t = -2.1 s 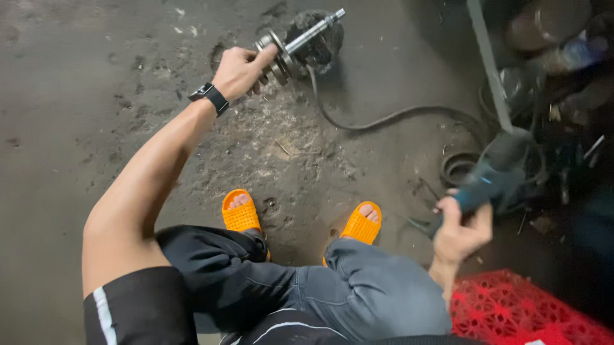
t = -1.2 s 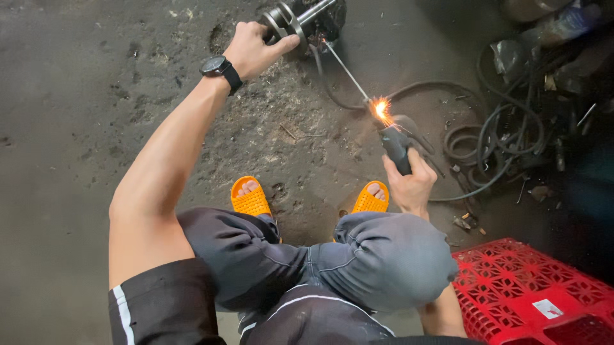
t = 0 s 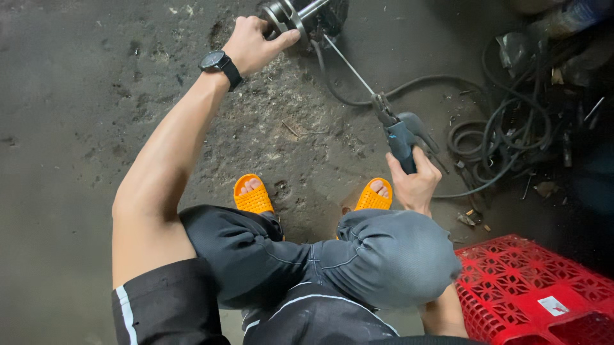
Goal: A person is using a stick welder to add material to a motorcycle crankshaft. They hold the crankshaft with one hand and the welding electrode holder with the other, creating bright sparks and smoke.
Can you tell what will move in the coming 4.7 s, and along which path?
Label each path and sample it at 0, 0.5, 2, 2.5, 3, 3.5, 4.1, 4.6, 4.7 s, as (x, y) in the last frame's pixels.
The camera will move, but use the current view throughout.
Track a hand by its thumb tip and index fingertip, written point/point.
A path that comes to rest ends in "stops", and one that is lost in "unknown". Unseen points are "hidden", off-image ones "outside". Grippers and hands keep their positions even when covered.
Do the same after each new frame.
steel motorcycle crankshaft: (291, 21) (288, 19) (286, 23) (290, 17) (290, 18) (286, 18) (249, 92) (246, 72) (248, 73)
welding electrode holder with rod: (399, 140) (401, 145) (476, 157) (454, 151) (431, 154) (453, 165) (535, 184) (489, 132) (476, 129)
left hand: (298, 37)/(261, 52) (297, 39)/(266, 54) (296, 33)/(293, 13) (292, 36)/(269, 54) (292, 37)/(270, 54) (287, 32)/(266, 53) (236, 94)/(251, 118) (239, 75)/(239, 102) (244, 78)/(238, 104)
right hand: (391, 158)/(407, 164) (389, 158)/(398, 158) (456, 168)/(459, 168) (429, 166)/(446, 161) (416, 172)/(422, 183) (434, 178)/(445, 178) (514, 184)/(544, 187) (471, 142)/(466, 138) (456, 139)/(452, 133)

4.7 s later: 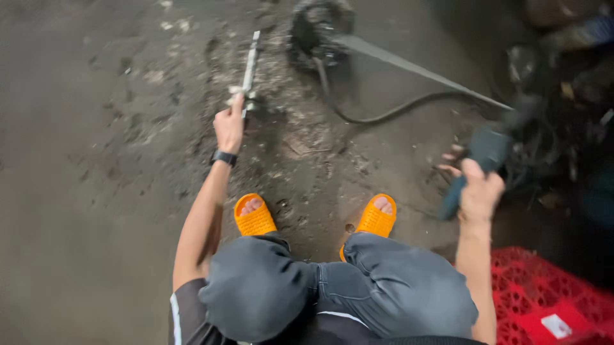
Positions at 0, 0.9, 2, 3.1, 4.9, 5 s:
steel motorcycle crankshaft: (246, 94) (271, 99) (271, 99) (286, 49) (286, 56) (285, 51)
welding electrode holder with rod: (485, 156) (415, 154) (423, 158) (482, 182) (407, 181) (409, 179)
left hand: (241, 97)/(236, 125) (365, 104)/(371, 99) (345, 126)/(342, 109) (300, 79)/(280, 69) (299, 73)/(284, 67) (300, 69)/(260, 84)
right hand: (464, 165)/(460, 158) (397, 162)/(396, 171) (405, 166)/(409, 172) (456, 205)/(464, 197) (398, 192)/(414, 188) (397, 191)/(412, 197)

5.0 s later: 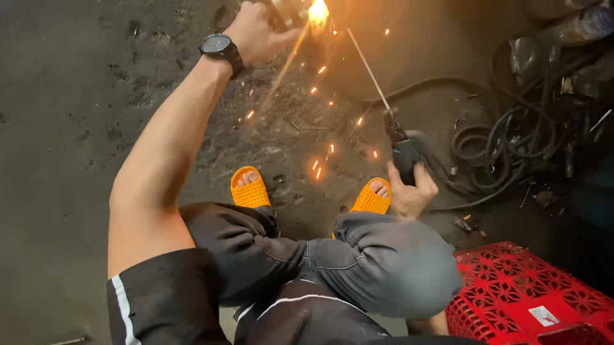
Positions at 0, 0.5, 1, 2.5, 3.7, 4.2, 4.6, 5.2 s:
left hand: (306, 34)/(265, 45) (306, 36)/(279, 42) (306, 38)/(268, 41) (304, 40)/(271, 46) (310, 37)/(271, 43) (276, 22)/(281, 40) (303, 41)/(279, 45) (275, 22)/(277, 36)

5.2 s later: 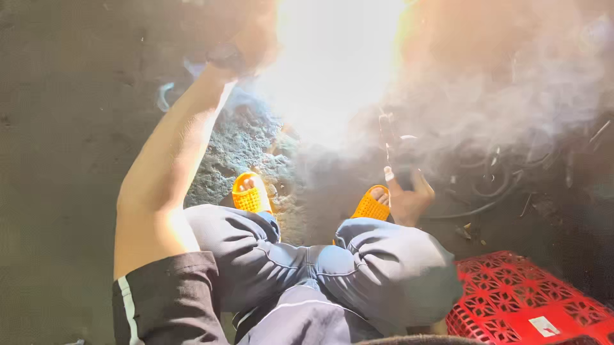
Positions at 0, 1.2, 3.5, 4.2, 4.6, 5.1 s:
welding electrode holder with rod: (401, 161) (442, 184) (434, 176) (429, 173) stops
left hand: (280, 29)/(282, 43) (297, 43)/(270, 68) (302, 38)/(279, 54) (299, 35)/(267, 59) (298, 31)/(302, 52) (298, 32)/(277, 59)
right hand: (389, 172)/(400, 178) (432, 172)/(436, 181) (419, 176)/(426, 181) (416, 173)/(424, 179) (414, 173)/(426, 170) (418, 170)/(425, 173)

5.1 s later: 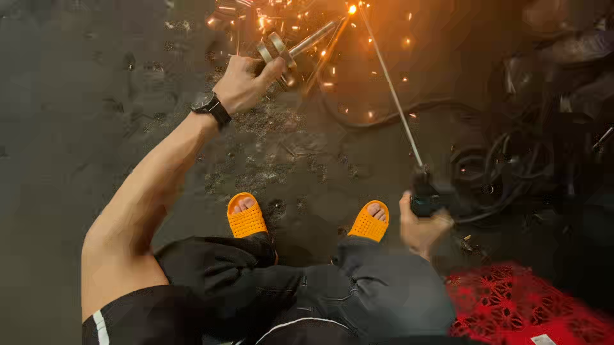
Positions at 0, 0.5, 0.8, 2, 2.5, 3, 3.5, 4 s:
left hand: (282, 65)/(263, 91) (271, 55)/(250, 95) (272, 54)/(253, 96) (276, 58)/(250, 92) (272, 56)/(261, 100) (293, 81)/(265, 92) (282, 68)/(250, 91) (280, 66)/(274, 100)

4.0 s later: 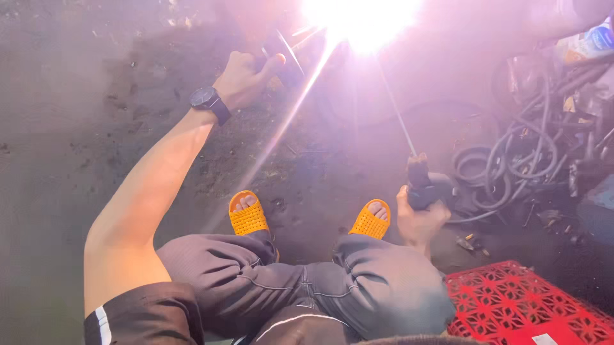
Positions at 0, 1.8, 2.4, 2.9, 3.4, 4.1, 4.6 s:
left hand: (280, 61)/(274, 95) (288, 66)/(257, 86) (279, 56)/(259, 97) (277, 55)/(271, 95) (288, 70)/(259, 89) (281, 60)/(265, 95) (293, 73)/(263, 87)

